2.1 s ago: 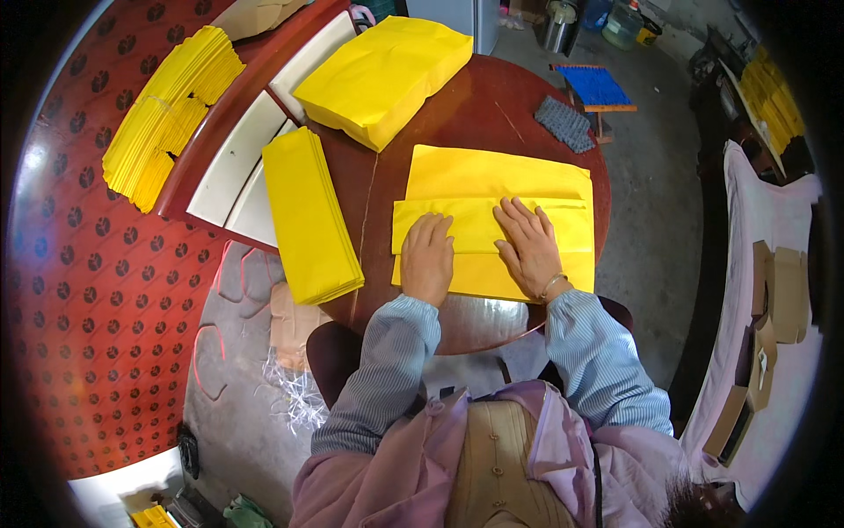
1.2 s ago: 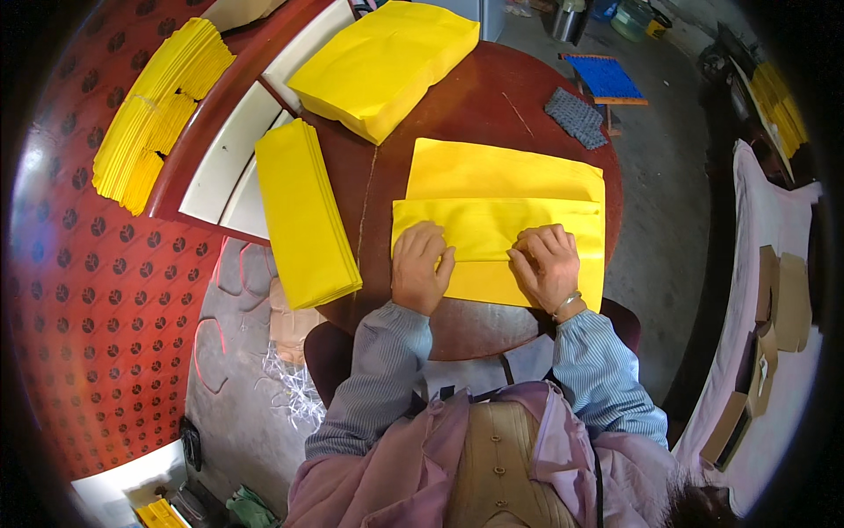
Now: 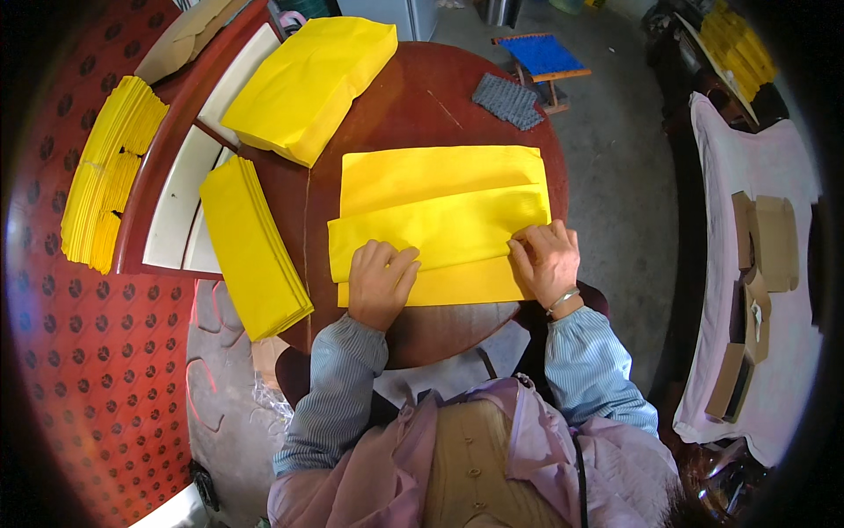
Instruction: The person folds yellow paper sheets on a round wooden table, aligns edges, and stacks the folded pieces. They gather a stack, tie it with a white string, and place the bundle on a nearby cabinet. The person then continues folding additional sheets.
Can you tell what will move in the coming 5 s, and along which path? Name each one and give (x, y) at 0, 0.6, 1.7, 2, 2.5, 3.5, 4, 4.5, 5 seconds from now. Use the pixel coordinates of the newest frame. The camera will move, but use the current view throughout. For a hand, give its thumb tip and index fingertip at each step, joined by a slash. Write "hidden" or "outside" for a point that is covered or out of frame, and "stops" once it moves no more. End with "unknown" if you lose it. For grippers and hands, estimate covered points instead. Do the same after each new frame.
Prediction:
left hand: (414, 267)/(409, 256) (403, 272)/(395, 272) (414, 250)/(410, 216) (433, 253)/(422, 210) (444, 256)/(425, 213) (419, 261)/(382, 221) (424, 244)/(380, 208) (398, 252)/(357, 227) (438, 283)/(440, 264)
right hand: (517, 245)/(522, 239) (494, 257)/(497, 248) (529, 243)/(530, 234) (531, 248)/(531, 238) (506, 257)/(507, 248) (448, 243)/(450, 199) (491, 227)/(498, 187) (511, 212)/(508, 183) (520, 209)/(521, 198)

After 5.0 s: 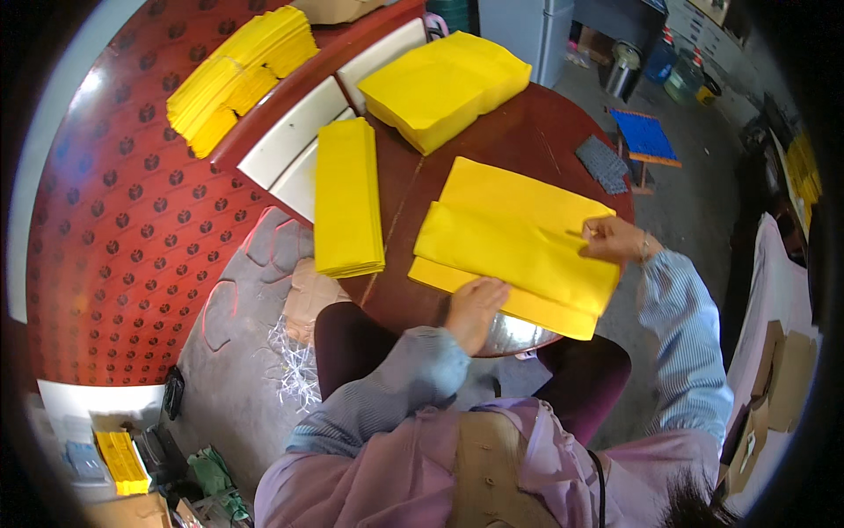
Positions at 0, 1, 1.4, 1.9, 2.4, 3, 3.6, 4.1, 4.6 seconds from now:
folded yellow paper sheet: (514, 255) (349, 197) (353, 197) (354, 196) (358, 200) hidden hidden hidden hidden
left hand: (496, 292)/(503, 277) (338, 181)/(338, 171) (342, 179)/(337, 171) (347, 189)/(329, 160) (379, 220)/(366, 178) (356, 212)/(347, 175) (360, 271)/(347, 237) (345, 268)/(332, 237) (332, 261)/(325, 235)
right hand: (585, 256)/(589, 248) (361, 233)/(366, 212) (366, 239)/(373, 218) (376, 228)/(388, 219) (347, 158)/(344, 142) (384, 164)/(386, 145) (376, 287)/(375, 265) (361, 289)/(361, 260) (363, 290)/(368, 266)

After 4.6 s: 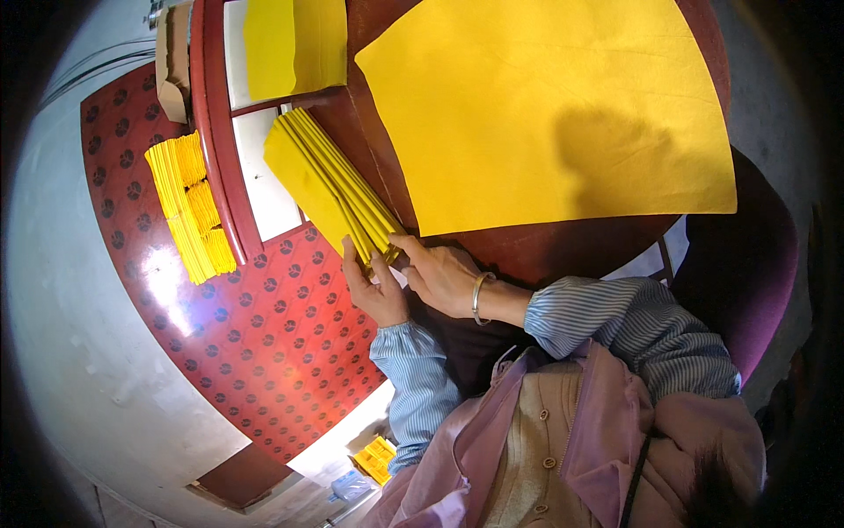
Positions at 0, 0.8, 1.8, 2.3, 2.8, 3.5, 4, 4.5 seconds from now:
stack of folded yellow sheets: (332, 185) (333, 187) (333, 187) (332, 186) (331, 187) (332, 187) (347, 181) (349, 171)
left hand: (372, 255)/(348, 240) (379, 252)/(346, 241) (382, 256)/(347, 241) (380, 253)/(345, 242) (390, 254)/(346, 242) (401, 248)/(353, 237) (319, 225)/(323, 205) (331, 195)/(340, 176)
right hand: (405, 272)/(398, 239) (402, 277)/(387, 247) (400, 277)/(386, 242) (406, 280)/(404, 234) (394, 284)/(389, 254) (408, 262)/(409, 249) (386, 202)/(377, 166) (422, 172)/(383, 152)

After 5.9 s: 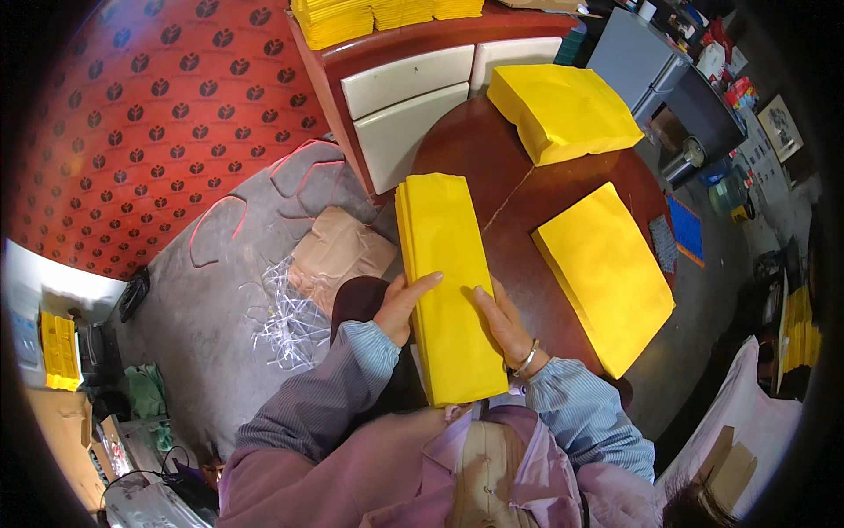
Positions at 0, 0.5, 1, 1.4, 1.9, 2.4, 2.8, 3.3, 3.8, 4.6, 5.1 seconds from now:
stack of folded yellow sheets: (450, 288) (498, 270) (537, 195) (521, 195) (467, 189) (420, 204) (512, 183) (498, 249) (499, 249) (495, 252) (493, 253)
left hand: (437, 273)/(433, 268) (488, 257)/(480, 231) (513, 260)/(501, 178) (504, 256)/(501, 192) (396, 193)/(421, 169) (364, 204)/(388, 192) (469, 183)/(467, 168) (497, 212)/(472, 221) (495, 214)/(469, 224) (495, 219)/(490, 183) (497, 217)/(482, 178)
right hand: (473, 292)/(474, 271) (502, 292)/(507, 250) (501, 277)/(552, 205) (499, 272)/(548, 216) (494, 271)/(532, 223) (489, 277)/(543, 211) (516, 225)/(530, 204) (514, 227)/(504, 237) (500, 242)/(504, 232) (488, 251)/(512, 235) (487, 255)/(517, 229)

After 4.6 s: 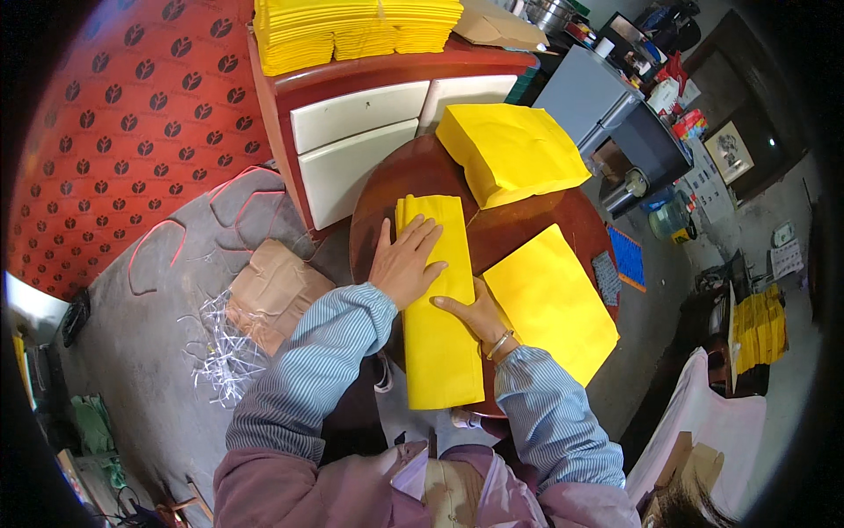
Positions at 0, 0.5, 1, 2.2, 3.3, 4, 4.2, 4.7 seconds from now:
stack of folded yellow sheets: (439, 298) (439, 299) (437, 303) (474, 289) (529, 280) (492, 285) (473, 293) (453, 295)
white string: hidden hidden hidden hidden (255, 406) (202, 417) (180, 418) hidden
left hand: (439, 265)/(435, 228) (442, 263)/(427, 223) (444, 331)/(448, 266) (276, 384)/(268, 375) (262, 408)/(255, 408) (214, 439)/(207, 433) (179, 433)/(175, 426) (133, 403)/(129, 396)
right hand: (433, 299)/(455, 279) (432, 303)/(460, 273) (434, 300)/(458, 272) (503, 306)/(508, 292) (555, 306)/(548, 307) (514, 291)/(515, 286) (498, 291)/(505, 281) (475, 289)/(481, 276)

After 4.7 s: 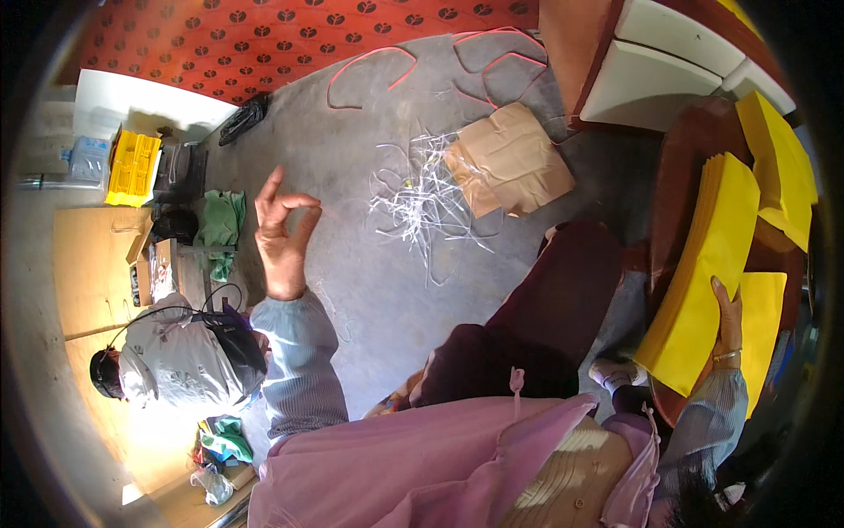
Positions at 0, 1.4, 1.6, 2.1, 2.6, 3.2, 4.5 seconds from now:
stack of folded yellow sheets: (703, 271) (728, 330) (714, 303) (705, 289) stops
white string: hidden (670, 260) (652, 251) (653, 246) (710, 289) (711, 279) (710, 269)
left hand: (311, 211)/(309, 202) (640, 242)/(653, 194) (634, 248)/(631, 188) (639, 232)/(623, 239) (711, 283)/(709, 282) (696, 282)/(707, 280) (693, 279)/(698, 265)
right hand: (717, 279)/(718, 268) (729, 346)/(725, 314) (713, 301)/(710, 278) (699, 285)/(702, 269) (696, 282)/(699, 266) (724, 307)/(729, 301) (713, 293)/(717, 284)

